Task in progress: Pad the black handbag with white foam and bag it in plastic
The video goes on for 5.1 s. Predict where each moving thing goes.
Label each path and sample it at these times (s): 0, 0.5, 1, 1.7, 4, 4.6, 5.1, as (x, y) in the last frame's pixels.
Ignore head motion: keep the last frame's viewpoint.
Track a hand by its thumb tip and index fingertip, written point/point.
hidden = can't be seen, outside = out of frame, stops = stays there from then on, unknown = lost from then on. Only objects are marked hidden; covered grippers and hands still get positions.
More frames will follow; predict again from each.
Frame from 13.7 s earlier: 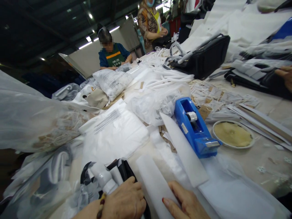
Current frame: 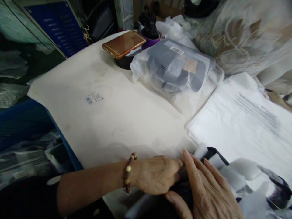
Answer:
black handbag: (219, 198) (213, 201) (210, 208) outside (216, 192) stops
white foam strip: hidden (171, 176) (175, 174) (187, 159) hidden hidden (204, 170)
right hand: (171, 193)/(182, 154) (171, 190)/(180, 154) (175, 184)/(179, 155) (179, 178)/(176, 162) unknown

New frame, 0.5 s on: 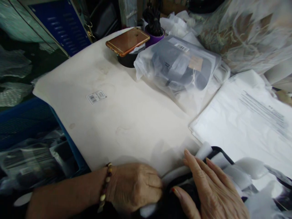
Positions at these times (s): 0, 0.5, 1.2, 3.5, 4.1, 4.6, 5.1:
black handbag: (219, 201) (217, 208) outside (229, 197) stops
white foam strip: (176, 175) (180, 173) (193, 159) hidden hidden (210, 170) (210, 170)
clear plastic bag with printed text: (251, 125) (251, 125) (251, 125) (251, 125) (251, 125) (251, 125) (256, 135)
left hand: (155, 203)/(155, 206) (173, 196)/(163, 206) (174, 197)/(173, 164) unknown
right hand: (177, 189)/(186, 154) (181, 183)/(184, 154) (185, 177)/(181, 162) unknown

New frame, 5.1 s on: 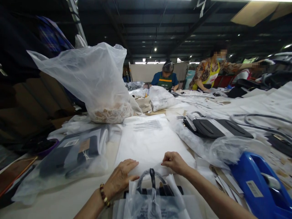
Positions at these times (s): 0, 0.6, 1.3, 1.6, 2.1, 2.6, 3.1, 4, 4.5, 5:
clear plastic bag with printed text: (150, 143) (150, 139) (147, 145) (145, 148) (147, 151) (148, 148) (146, 147) (141, 148) (144, 148) (146, 149)
left hand: (134, 176)/(137, 164) (152, 156)/(148, 159) (119, 155)/(123, 157) (99, 163)/(102, 165) (128, 157)/(128, 161) (127, 157)/(129, 161) (111, 160)/(116, 164) (106, 161)/(109, 169) (103, 164)/(102, 162) (110, 169)/(107, 169)
right hand: (163, 164)/(164, 165) (156, 156)/(161, 158) (170, 158)/(167, 162) (188, 158)/(185, 162) (145, 164)/(149, 157) (161, 153)/(157, 155) (173, 160)/(166, 154) (178, 151)/(174, 155) (179, 156)/(181, 155) (179, 161)/(183, 166)

